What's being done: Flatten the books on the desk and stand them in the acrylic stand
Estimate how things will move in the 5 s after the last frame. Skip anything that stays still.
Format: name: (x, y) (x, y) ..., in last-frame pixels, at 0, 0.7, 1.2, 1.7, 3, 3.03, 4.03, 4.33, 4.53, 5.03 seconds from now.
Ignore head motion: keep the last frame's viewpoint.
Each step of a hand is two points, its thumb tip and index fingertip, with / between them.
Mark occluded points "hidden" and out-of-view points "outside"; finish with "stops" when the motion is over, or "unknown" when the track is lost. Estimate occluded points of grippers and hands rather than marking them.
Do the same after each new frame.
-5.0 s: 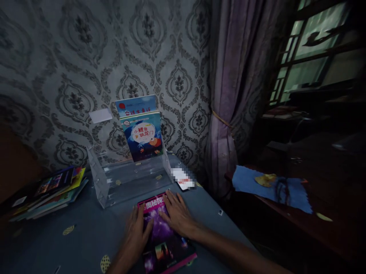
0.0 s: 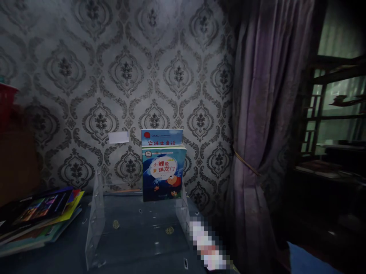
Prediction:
magenta book with purple burst cover: hidden hidden outside outside (160, 215) (160, 214) (167, 189) (167, 186) (165, 188) (158, 190)

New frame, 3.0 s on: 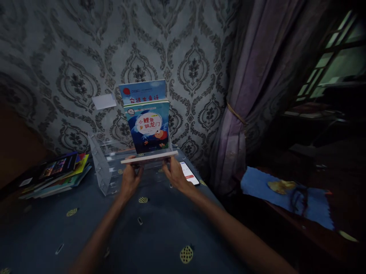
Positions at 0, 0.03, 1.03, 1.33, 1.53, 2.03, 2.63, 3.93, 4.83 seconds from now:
magenta book with purple burst cover: (150, 160) (150, 159) (155, 142) (155, 139) (154, 141) (149, 144) (151, 146) stops
left hand: (143, 165)/(138, 160) (143, 163)/(138, 158) (144, 152)/(138, 143) (145, 152)/(138, 144) (145, 153)/(139, 146) (140, 152)/(137, 150) (138, 152)/(135, 150) (135, 149)/(135, 150) (136, 148)/(135, 150)
right hand: (164, 162)/(161, 158) (164, 160)/(162, 156) (164, 145)/(162, 137) (165, 145)/(163, 139) (164, 146)/(163, 142) (163, 148)/(162, 142) (166, 148)/(167, 137) (167, 146)/(165, 143) (167, 144)/(166, 148)

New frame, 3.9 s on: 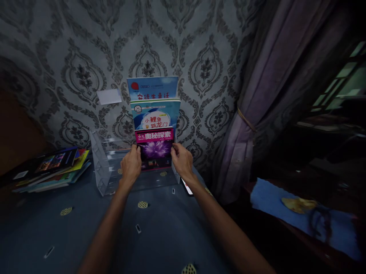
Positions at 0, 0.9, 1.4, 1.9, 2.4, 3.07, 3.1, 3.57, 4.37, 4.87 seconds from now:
dark blue book with black back cover: (46, 163) (46, 163) (46, 163) (46, 163) (41, 166) (38, 177) (38, 179) (47, 232) (90, 257) (157, 263)
left hand: (138, 149)/(138, 150) (139, 148)/(138, 150) (139, 147)/(137, 149) (134, 148)/(133, 147) (75, 159)/(66, 153) (62, 183)/(65, 173) (61, 187)/(65, 176) (70, 235)/(72, 223) (86, 238)/(94, 217) (140, 221)/(148, 206)
right hand: (173, 148)/(170, 145) (173, 146)/(171, 150) (175, 145)/(172, 148) (175, 144)/(172, 147) (149, 199)/(148, 205) (151, 217)/(151, 224) (151, 217)/(151, 224) (150, 217)/(150, 224) (148, 221)/(150, 224) (143, 239)/(145, 236)

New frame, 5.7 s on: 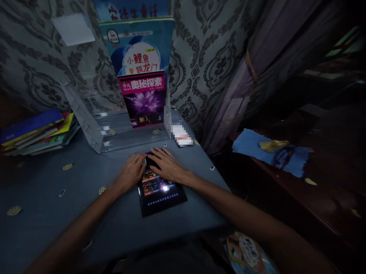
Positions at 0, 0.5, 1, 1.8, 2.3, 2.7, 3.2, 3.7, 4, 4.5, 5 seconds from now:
left hand: (146, 163)/(149, 157) (144, 165)/(146, 158) (142, 165)/(144, 161) (140, 166)/(144, 161) (140, 166)/(144, 161) (135, 165)/(142, 160) (139, 163)/(144, 161) (163, 162)/(167, 156) (164, 162)/(168, 156) stops
right hand: (150, 166)/(147, 156) (152, 166)/(153, 154) (151, 166)/(151, 155) (148, 171)/(146, 158) (161, 164)/(158, 155) (161, 164)/(159, 156) (165, 158)/(159, 152) (171, 147)/(164, 142) (171, 150)/(163, 146) (178, 166)/(167, 160) (184, 177)/(169, 171)

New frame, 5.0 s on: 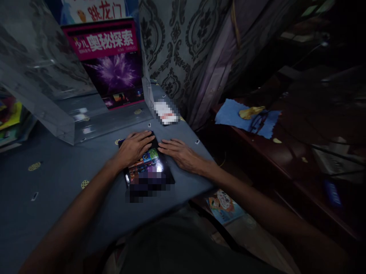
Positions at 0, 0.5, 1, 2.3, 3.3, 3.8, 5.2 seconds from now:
dark blue book with black back cover: (145, 163) (145, 163) (145, 163) (145, 163) (145, 163) (145, 163) (156, 209)
left hand: (151, 144)/(155, 138) (150, 144)/(155, 137) (144, 141)/(148, 138) (112, 190)/(128, 181) (153, 205)/(169, 195) (170, 202)/(175, 186) (122, 209)/(140, 185)
right hand: (172, 155)/(156, 151) (181, 173)/(163, 169) (179, 190)/(167, 186) (173, 189)/(162, 187) (184, 182)/(174, 162) (181, 191)/(172, 187) (198, 232)/(180, 226)

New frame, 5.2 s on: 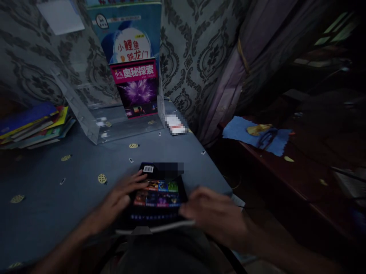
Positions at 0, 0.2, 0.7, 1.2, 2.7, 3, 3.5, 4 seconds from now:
dark blue book with black back cover: (158, 196) (151, 163) (145, 163) (146, 158) (143, 163) stops
left hand: (131, 196)/(146, 181) (121, 162)/(131, 151) (135, 151)/(133, 142) (135, 149)/(140, 144) (141, 162)/(145, 160) (141, 162)/(145, 160) (145, 172)/(148, 166) (150, 187)/(149, 177)
right hand: (191, 216)/(177, 211) (172, 137)/(174, 146) (153, 137)/(160, 139) (159, 141)/(160, 139) (148, 182)/(149, 184) (148, 182)/(149, 185) (149, 182)/(149, 186) (151, 180)/(151, 184)

